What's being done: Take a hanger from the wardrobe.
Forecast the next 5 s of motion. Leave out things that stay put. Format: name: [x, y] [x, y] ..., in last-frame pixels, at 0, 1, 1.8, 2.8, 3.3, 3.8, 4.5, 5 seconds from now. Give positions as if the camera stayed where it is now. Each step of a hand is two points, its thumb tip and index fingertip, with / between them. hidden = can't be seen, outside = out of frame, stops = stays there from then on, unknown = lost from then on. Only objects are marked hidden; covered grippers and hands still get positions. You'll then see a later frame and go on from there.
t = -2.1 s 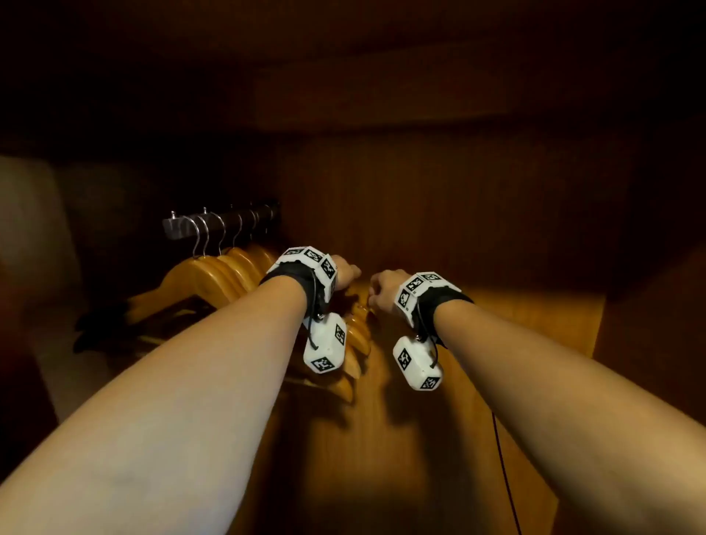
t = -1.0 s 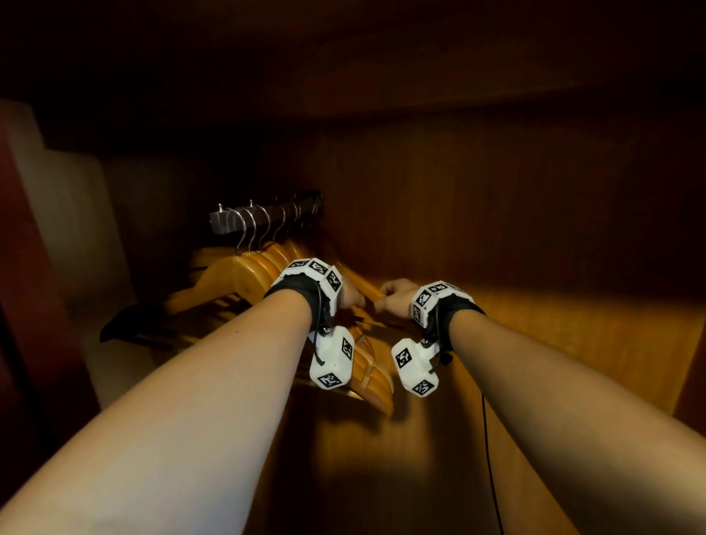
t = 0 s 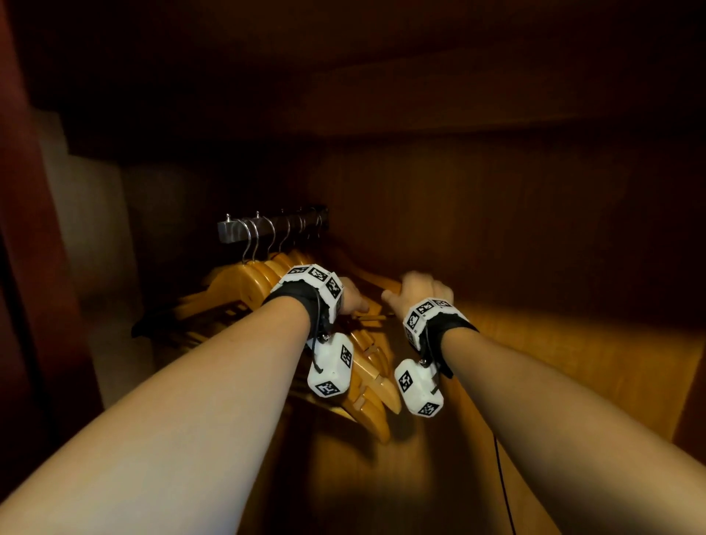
wooden hanger: [342, 267] [339, 238] [355, 233] [564, 274] hidden hidden hidden hidden
left hand: [362, 310]/[349, 306] [345, 285]/[345, 270] [374, 266]/[350, 262] [598, 254]/[489, 244] unknown
right hand: [385, 290]/[405, 297] [383, 272]/[397, 259] [400, 264]/[418, 263] outside unknown

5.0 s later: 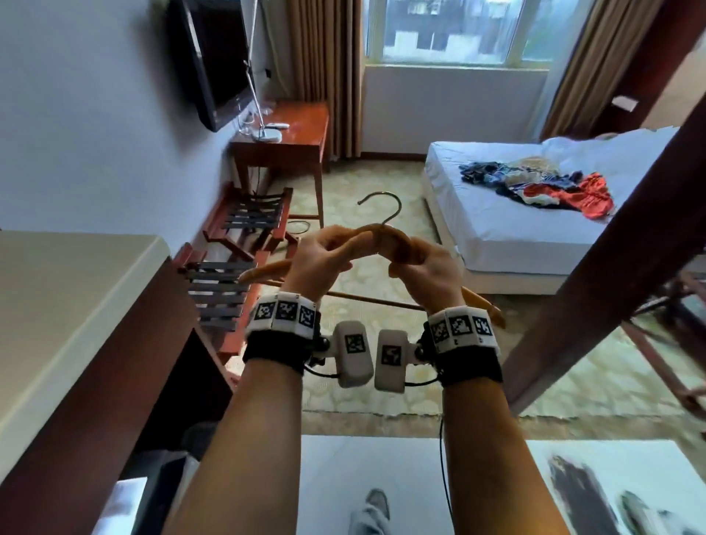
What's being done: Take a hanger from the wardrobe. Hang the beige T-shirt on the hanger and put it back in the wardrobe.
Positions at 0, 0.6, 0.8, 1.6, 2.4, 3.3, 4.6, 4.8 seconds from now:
wooden hanger: [378, 243] [392, 154] [394, 136] [468, 92] [496, 83] [536, 96] [539, 161] [537, 164]
left hand: [369, 230]/[366, 235] [385, 146]/[383, 155] [387, 128]/[386, 135] [467, 83]/[464, 89] [493, 77]/[491, 83] [535, 91]/[533, 97] [523, 161]/[520, 167] [522, 167]/[519, 172]
right hand: [386, 266]/[387, 256] [396, 165]/[391, 158] [396, 145]/[394, 143] [468, 104]/[469, 98] [494, 91]/[495, 88] [532, 102]/[533, 100] [534, 160]/[535, 162] [530, 165]/[532, 163]

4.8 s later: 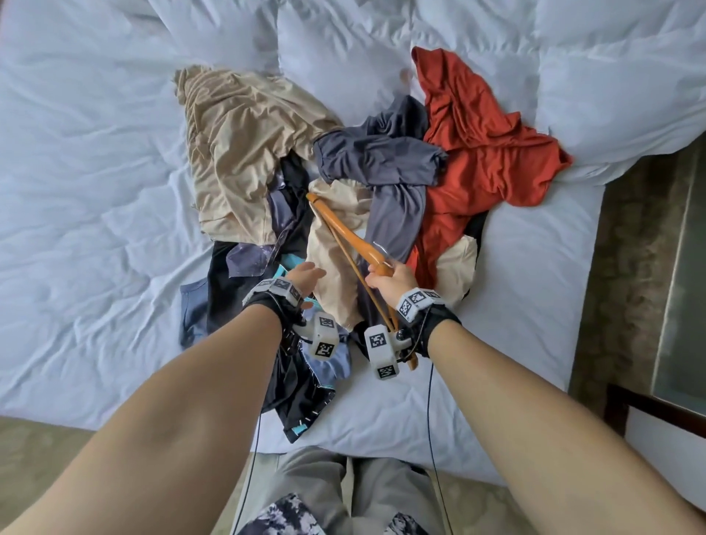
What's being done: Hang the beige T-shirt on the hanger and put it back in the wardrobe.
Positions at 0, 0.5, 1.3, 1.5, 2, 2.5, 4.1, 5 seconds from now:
wooden hanger: [373, 258] [373, 261] [397, 225] [423, 196] [640, 72] hidden hidden hidden
beige T-shirt with blue print: [335, 248] [339, 251] [354, 242] [367, 241] [384, 239] [499, 362] hidden hidden
left hand: [324, 272]/[317, 266] [330, 276]/[326, 277] [339, 235]/[345, 234] [355, 244]/[364, 231] [450, 168]/[442, 181] unknown
right hand: [367, 280]/[367, 274] [362, 283]/[366, 277] [377, 255]/[387, 253] [380, 237]/[395, 231] [495, 150]/[522, 152] unknown

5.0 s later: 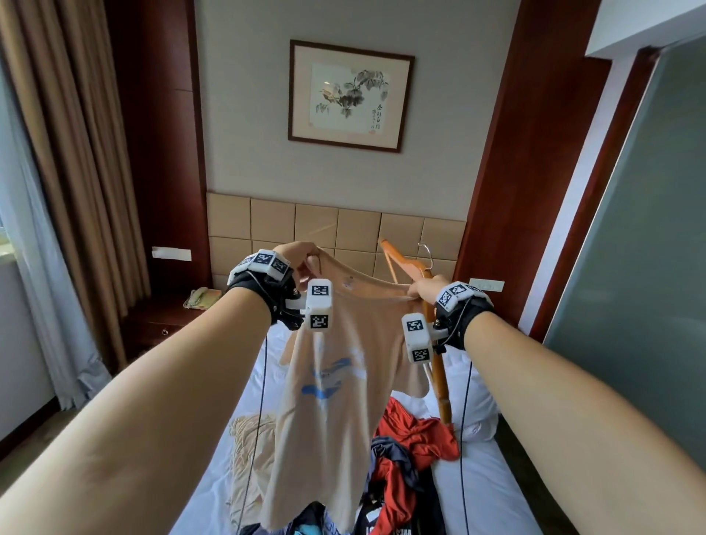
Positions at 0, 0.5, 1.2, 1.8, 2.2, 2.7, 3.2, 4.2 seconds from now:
wooden hanger: [416, 272] [409, 260] [411, 259] [409, 263] [389, 263] [367, 258] [365, 259] [362, 266]
beige T-shirt with blue print: [334, 377] [313, 377] [307, 390] [265, 372] [280, 395] [320, 373] [332, 371] [334, 372]
left hand: [313, 257]/[313, 260] [322, 250]/[326, 250] [289, 230]/[287, 237] [281, 224]/[282, 224] [300, 241]/[305, 243] [321, 256]/[323, 267] [358, 238]/[360, 251] [385, 246]/[358, 259]
right hand: [409, 293]/[422, 294] [404, 256]/[413, 267] [430, 244]/[422, 263] [436, 247]/[425, 266] [409, 238]/[403, 266] [362, 267]/[369, 262] [358, 271]/[361, 266] [354, 263]/[358, 264]

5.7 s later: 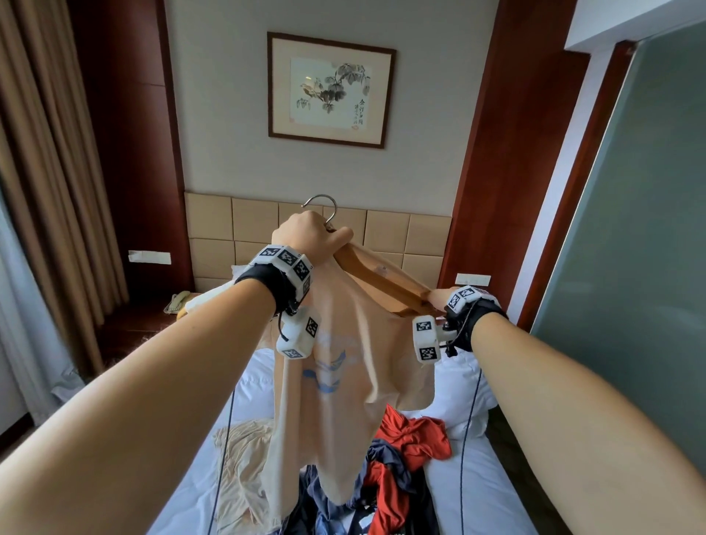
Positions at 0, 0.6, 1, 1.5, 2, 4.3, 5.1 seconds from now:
wooden hanger: [340, 256] [340, 256] [334, 263] [337, 259] [348, 258] [396, 246] [347, 245]
beige T-shirt with blue print: [336, 370] [343, 374] [341, 369] [348, 374] [361, 389] [337, 385] [333, 412]
left hand: [343, 232]/[322, 246] [342, 239]/[324, 252] [335, 245]/[317, 261] [344, 243]/[325, 258] [354, 237]/[332, 257] [257, 267]/[257, 279] [366, 241]/[350, 263]
right hand: [421, 299]/[425, 302] [451, 304]/[447, 299] [420, 291]/[424, 298] [409, 277]/[412, 289] [367, 252]/[363, 272] [397, 266]/[404, 256] [346, 261]/[353, 254]

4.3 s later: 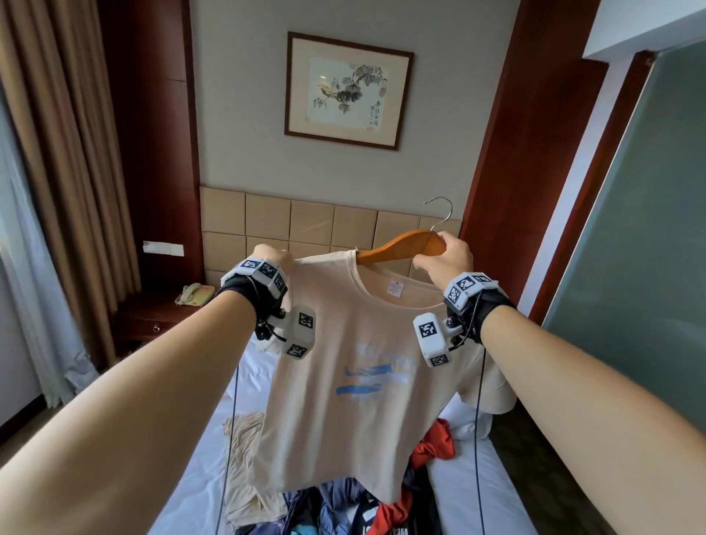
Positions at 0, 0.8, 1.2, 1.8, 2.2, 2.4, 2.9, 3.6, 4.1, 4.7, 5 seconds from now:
wooden hanger: [417, 245] [371, 241] [349, 235] [365, 240] [365, 243] [365, 245] [388, 241] [586, 286] outside hidden hidden
beige T-shirt with blue print: [355, 375] [353, 400] [338, 385] [348, 389] [358, 386] [356, 385] [375, 393] [530, 460] outside hidden hidden
left hand: [281, 259]/[280, 271] [390, 238]/[372, 259] [354, 220]/[344, 241] [369, 225]/[357, 243] [368, 229]/[360, 247] [368, 232]/[360, 250] [389, 225]/[378, 247] [607, 274]/[574, 293] outside unknown
right hand: [417, 264]/[424, 254] [369, 257]/[375, 250] [437, 274]/[448, 293] [394, 272]/[391, 276] [369, 296]/[366, 302] [372, 288]/[366, 294] [428, 260]/[429, 260] [616, 333]/[628, 342] outside unknown

